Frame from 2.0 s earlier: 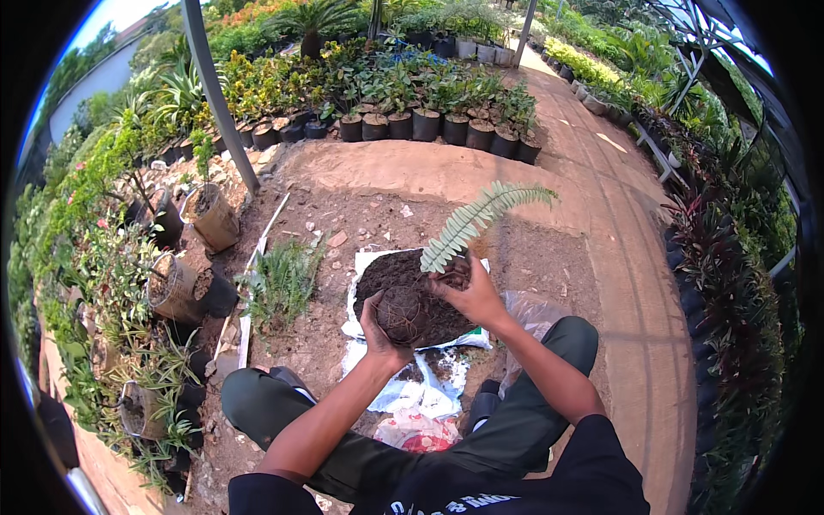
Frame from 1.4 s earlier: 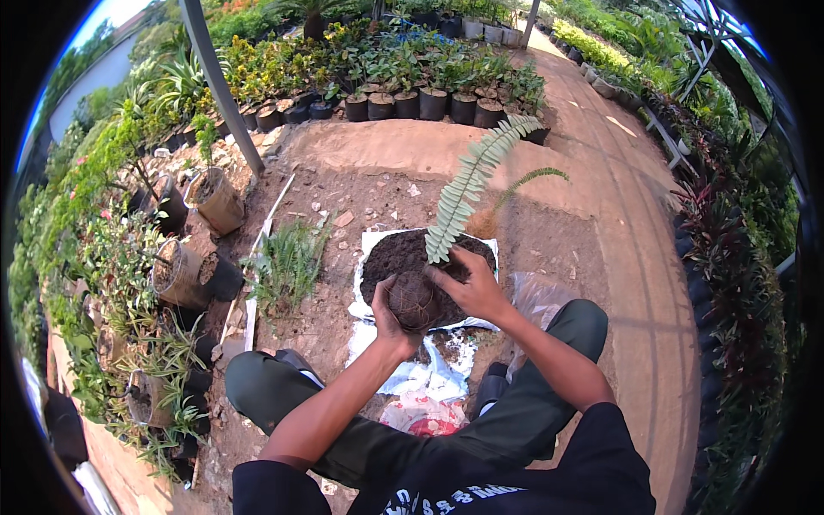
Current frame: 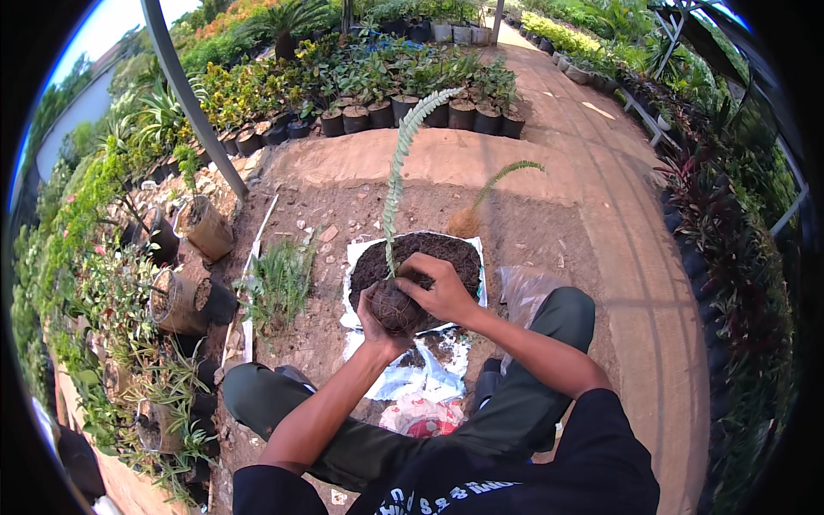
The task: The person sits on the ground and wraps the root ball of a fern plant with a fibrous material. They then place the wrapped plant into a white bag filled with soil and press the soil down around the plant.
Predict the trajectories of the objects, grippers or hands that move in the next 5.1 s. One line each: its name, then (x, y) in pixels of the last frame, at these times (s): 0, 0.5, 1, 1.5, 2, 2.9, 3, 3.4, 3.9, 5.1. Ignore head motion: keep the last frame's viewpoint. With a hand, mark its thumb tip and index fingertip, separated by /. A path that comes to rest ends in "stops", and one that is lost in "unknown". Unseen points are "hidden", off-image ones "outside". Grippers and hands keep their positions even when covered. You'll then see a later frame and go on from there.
fern with soil root ball: (393, 306) (394, 309) (383, 312) (453, 287) (469, 306) (493, 314) stops
clump of brown coconut fiber: hidden hidden (571, 352) (571, 352) (559, 352) (553, 347) (554, 348) (555, 351) (554, 357) (576, 356)
left hand: (372, 285)/(400, 280) (368, 288)/(402, 280) (361, 292)/(397, 284) (431, 266)/(456, 264) (454, 286)/(482, 289) (481, 292)/(505, 298) (483, 292)/(506, 299) (486, 294)/(509, 299) (486, 295)/(511, 301) (489, 289)/(504, 297)
right hand: (400, 283)/(404, 274) (421, 292)/(423, 272) (505, 283)/(506, 272) (515, 354)/(529, 354) (531, 343)/(551, 336) (542, 332)/(556, 329) (544, 333)/(553, 332) (544, 333)/(546, 335) (522, 351)/(553, 347) (540, 352)/(557, 347)

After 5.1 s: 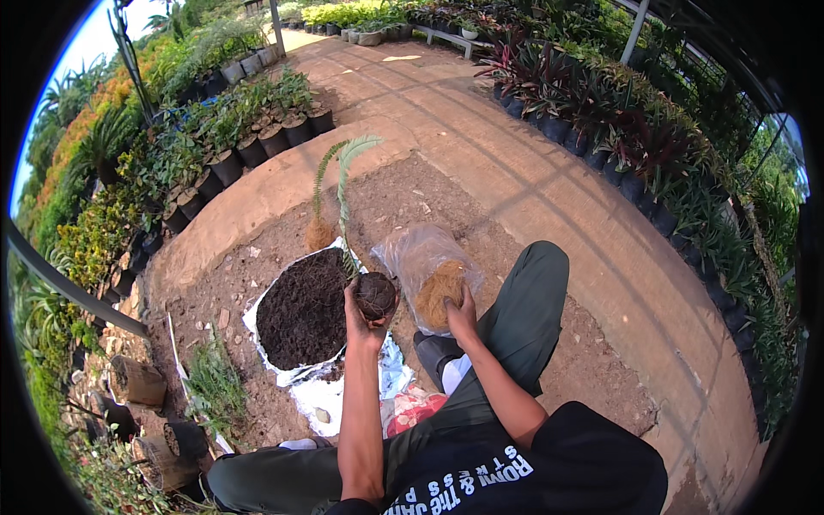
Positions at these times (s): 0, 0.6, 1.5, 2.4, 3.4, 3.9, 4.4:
fern with soil root ball: (375, 295) (373, 297) (381, 296) (386, 294) (370, 324) (382, 318) (362, 325)
clump of brown coconut fiber: (440, 294) (444, 302) (418, 300) (417, 293) (379, 316) (394, 321) (371, 315)
left hand: (352, 281)/(373, 277) (350, 284)/(374, 279) (354, 285)/(385, 278) (363, 284)/(389, 276) (351, 308)/(355, 313) (363, 303)/(373, 307) (349, 311)/(364, 304)
right hand: (447, 299)/(461, 284) (453, 309)/(468, 295) (446, 310)/(444, 284) (443, 292)/(439, 267) (393, 299)/(376, 297) (406, 289)/(383, 288) (383, 301)/(378, 287)

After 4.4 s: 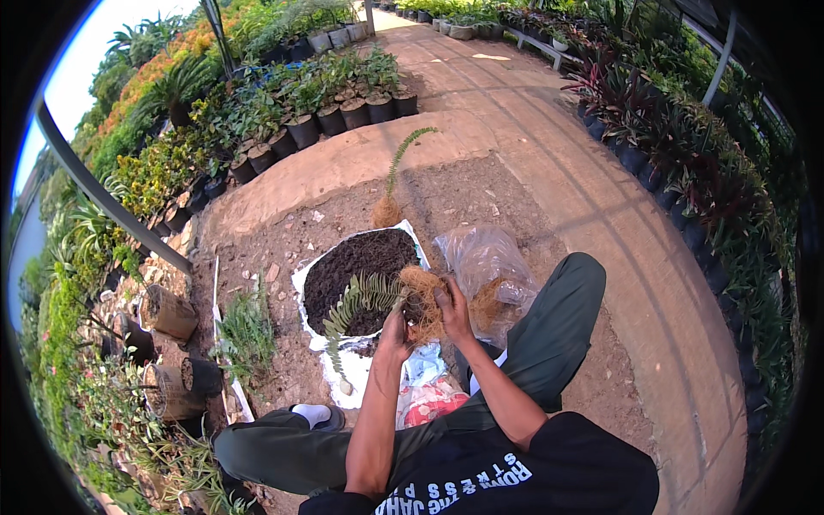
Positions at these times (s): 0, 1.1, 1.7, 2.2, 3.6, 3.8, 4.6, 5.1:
fern with soil root ball: (412, 309) (436, 305) (425, 298) (428, 301) (430, 303) (433, 303) (443, 291) (430, 300)
clump of brown coconut fiber: (424, 301) (450, 302) (439, 289) (445, 292) (440, 290) (442, 293) (451, 293) (433, 299)
left hand: (402, 293)/(418, 289) (426, 296)/(422, 284) (438, 301)/(417, 282) (441, 309)/(412, 288) (434, 303)/(417, 292) (439, 305)/(418, 291) (453, 319)/(425, 291) (414, 303)/(402, 293)
right hand: (438, 291)/(436, 276) (460, 289)/(449, 280) (453, 289)/(442, 280) (456, 287)/(451, 278) (454, 288)/(430, 281) (462, 287)/(435, 279) (480, 282)/(452, 273) (454, 289)/(443, 279)

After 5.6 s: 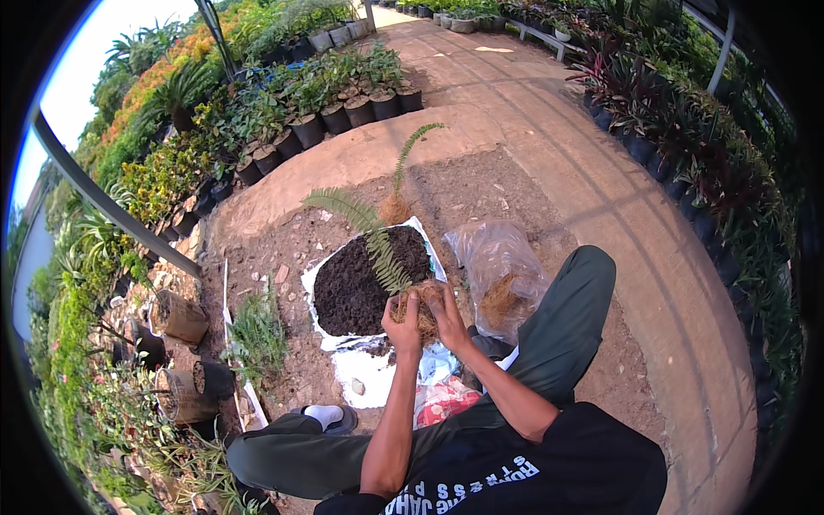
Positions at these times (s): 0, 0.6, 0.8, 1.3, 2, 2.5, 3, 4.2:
fern with soil root ball: (420, 309) (429, 306) (425, 312) (424, 310) (430, 306) (424, 312) (435, 302) (429, 311)
left hand: (412, 295)/(409, 291) (412, 292)/(417, 283) (409, 292)/(413, 286) (406, 291)/(414, 283) (434, 299)/(421, 286) (408, 292)/(415, 286) (427, 290)/(427, 282) (414, 287)/(418, 288)
right hand: (430, 301)/(426, 286) (450, 287)/(440, 282) (438, 288)/(434, 283) (424, 311)/(426, 288) (457, 285)/(445, 272) (423, 317)/(424, 290) (439, 307)/(442, 284) (441, 306)/(437, 287)

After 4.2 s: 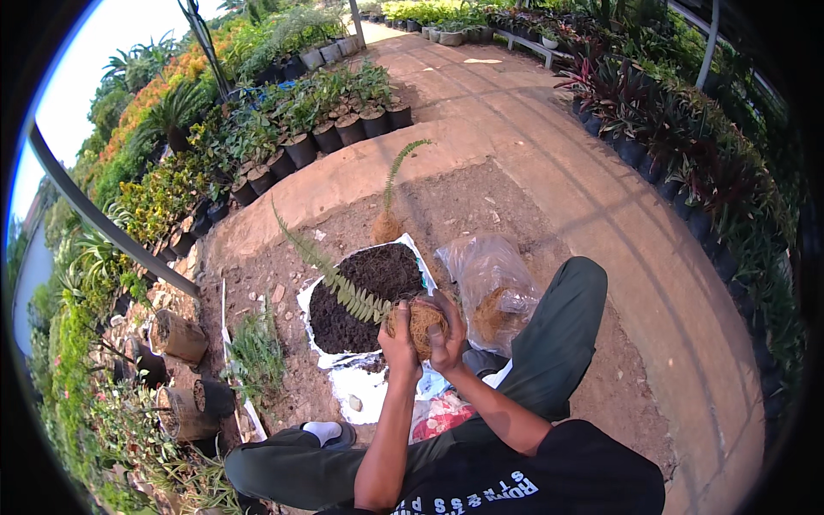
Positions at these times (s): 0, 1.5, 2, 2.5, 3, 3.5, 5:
fern with soil root ball: (417, 327) (395, 324) (376, 324) (374, 311) (371, 310) (371, 315) (380, 313)
clump of brown coconut fiber: (420, 326) (396, 321) (377, 323) (375, 310) (373, 309) (373, 314) (382, 312)
left hand: (402, 304)/(407, 305) (371, 316)/(384, 306) (357, 314)/(368, 306) (356, 303)/(360, 296) (352, 301)/(355, 295) (356, 304)/(357, 299) (367, 303)/(363, 298)
right hand: (427, 322)/(424, 303) (407, 329)/(411, 318) (465, 312)/(483, 301) (499, 313)/(509, 310) (523, 319)/(519, 338) (505, 304)/(521, 304) (515, 300)/(525, 296)

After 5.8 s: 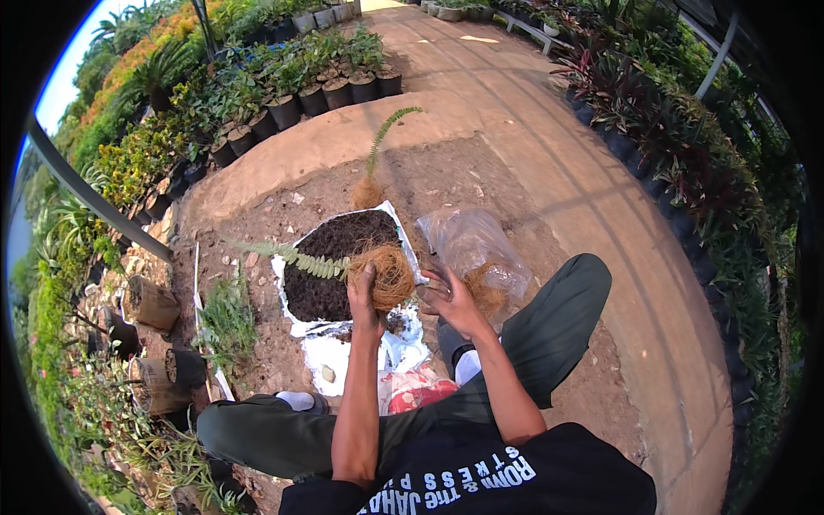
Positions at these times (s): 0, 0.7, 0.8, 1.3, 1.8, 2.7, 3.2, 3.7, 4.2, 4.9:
fern with soil root ball: (382, 278) (405, 274) (409, 274) (410, 282) (407, 276) (392, 273) (403, 274) (397, 281) (401, 279) (403, 287)
clump of brown coconut fiber: (385, 276) (415, 271) (420, 273) (416, 279) (414, 282) (404, 267) (415, 269) stops
left hand: (366, 267)/(372, 258) (400, 274)/(393, 253) (402, 276)/(394, 253) (407, 273)/(406, 262) (416, 290)/(403, 266) (409, 272)/(391, 260) (421, 279)/(393, 259) (412, 279)/(382, 267) (422, 284)/(384, 266) (419, 287)/(399, 270)
right hand: (423, 291)/(429, 263) (445, 274)/(430, 261) (448, 272)/(430, 261) (431, 291)/(425, 267) (439, 292)/(426, 267) (423, 295)/(429, 261) (436, 280)/(438, 263) (441, 283)/(442, 264) (435, 273)/(431, 267) (448, 277)/(449, 263)

